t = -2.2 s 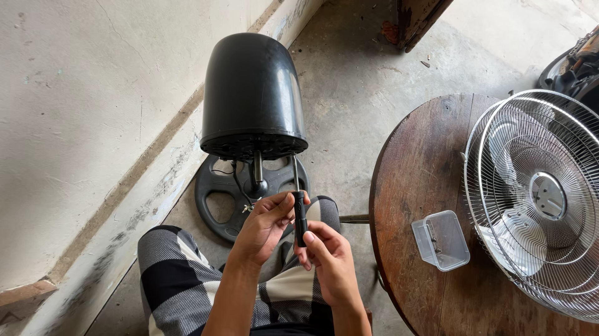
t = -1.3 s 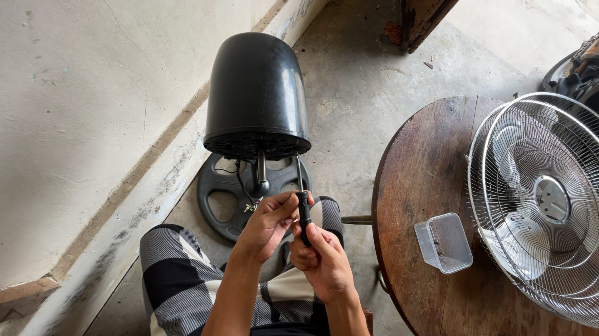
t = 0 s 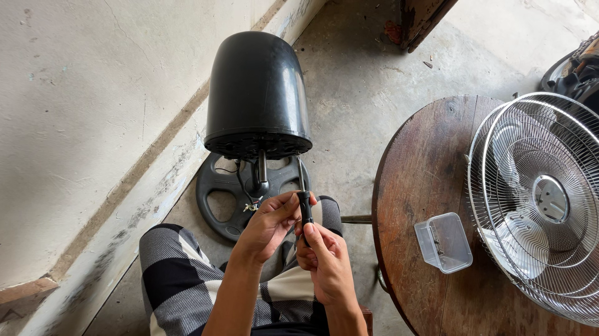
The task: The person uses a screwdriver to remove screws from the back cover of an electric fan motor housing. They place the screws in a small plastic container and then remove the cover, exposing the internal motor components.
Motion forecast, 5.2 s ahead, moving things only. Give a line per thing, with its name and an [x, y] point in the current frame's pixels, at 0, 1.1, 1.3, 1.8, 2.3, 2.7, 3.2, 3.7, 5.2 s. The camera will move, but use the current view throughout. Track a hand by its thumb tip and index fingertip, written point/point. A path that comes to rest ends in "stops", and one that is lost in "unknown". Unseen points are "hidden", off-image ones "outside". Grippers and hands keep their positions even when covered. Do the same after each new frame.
left hand: [293, 195]/[312, 202] [291, 153]/[304, 153] [290, 153]/[302, 152] [289, 154]/[301, 152] [293, 155]/[302, 153] [292, 153]/[298, 152] [290, 153]/[296, 152] stops
right hand: [310, 224]/[297, 235] [311, 224]/[300, 233] [310, 224]/[300, 234] [307, 224]/[296, 231] [317, 212]/[295, 215] [318, 210]/[299, 214] [316, 212]/[299, 218] [312, 209]/[295, 214] [313, 210]/[293, 211]

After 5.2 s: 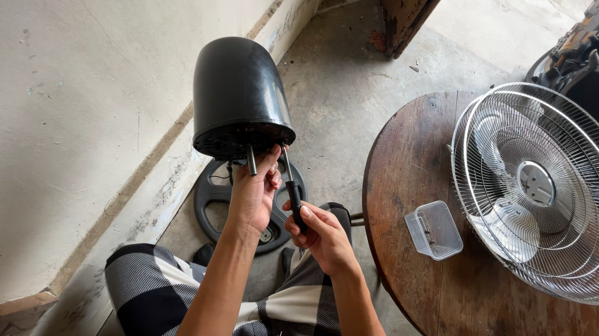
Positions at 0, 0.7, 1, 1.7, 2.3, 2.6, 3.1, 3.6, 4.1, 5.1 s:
left hand: [276, 150]/[281, 150] [278, 151]/[283, 152] [282, 150]/[288, 150] [281, 149]/[288, 150] [280, 151]/[285, 150] [287, 162]/[292, 165] [289, 160]/[293, 164] [283, 155]/[290, 157] [280, 152]/[288, 151] [280, 152]/[289, 150]

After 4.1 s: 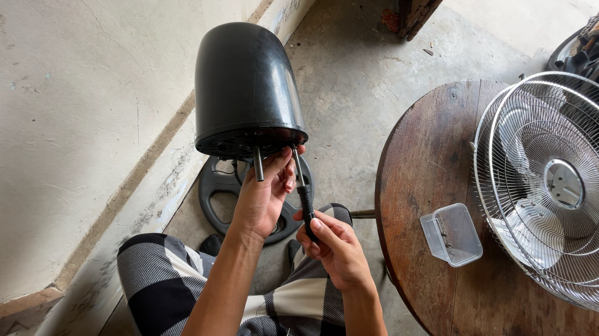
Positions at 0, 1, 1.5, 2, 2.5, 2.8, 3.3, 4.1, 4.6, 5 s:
left hand: [285, 152]/[294, 150] [285, 151]/[295, 148] [285, 150]/[292, 147] [285, 150]/[293, 147] [285, 151]/[292, 147] [285, 151]/[291, 147] [285, 150]/[291, 146] [284, 150]/[291, 145] [271, 148]/[286, 148] [269, 147]/[285, 148]
right hand: [315, 218]/[297, 217] [309, 221]/[296, 215] [307, 223]/[298, 210] [308, 223]/[297, 209] [315, 220]/[296, 210] [314, 222]/[301, 208] [310, 224]/[305, 206] [304, 224]/[311, 206] [320, 221]/[300, 206] [307, 228]/[293, 213]

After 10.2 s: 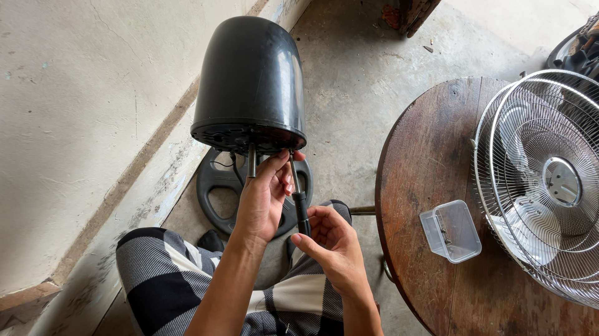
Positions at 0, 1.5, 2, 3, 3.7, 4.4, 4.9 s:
black-handled screwdriver: [299, 201] [342, 233] [339, 244] [328, 244] [328, 252] [355, 268] [429, 305]
small metal screw: [291, 155] [287, 231] [292, 249] [289, 272] [290, 277] [312, 279] [389, 301]
left hand: [282, 152]/[296, 157] [283, 235]/[293, 236] [286, 258]/[289, 253] [280, 280]/[278, 275] [282, 286]/[278, 274] [307, 287]/[304, 272] [376, 303]/[391, 294]
right hand: [293, 238]/[301, 216] [319, 257]/[317, 245] [305, 248]/[298, 239] [302, 261]/[290, 264] [301, 269]/[288, 271] [325, 278]/[311, 274] [393, 302]/[381, 296]

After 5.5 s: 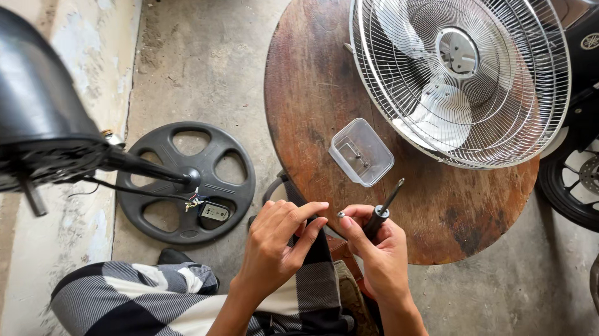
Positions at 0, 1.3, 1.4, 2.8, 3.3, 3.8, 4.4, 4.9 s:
black-handled screwdriver: [381, 213] [389, 165] [391, 164] [193, 222] [136, 197] [122, 174] [155, 158] [170, 179]
small metal screw: [341, 215] [369, 151] [369, 151] hidden hidden hidden hidden hidden
black fan motor housing: [37, 107] [37, 107] [37, 107] [37, 107] [37, 107] [12, 89] [18, 95] [19, 100]
left hand: [323, 222]/[324, 203] [346, 175]/[350, 157] [345, 177]/[347, 158] [67, 244]/[37, 215] [59, 238]/[36, 212] [10, 208]/outside [58, 229]/[22, 197] [59, 223]/[52, 197]
right hand: [347, 221]/[345, 214] [372, 163]/[369, 160] [374, 163]/[370, 160] [171, 231]/[166, 225] [108, 212]/[107, 202] [89, 194]/[104, 193] [125, 171]/[132, 172] [148, 195]/[149, 192]

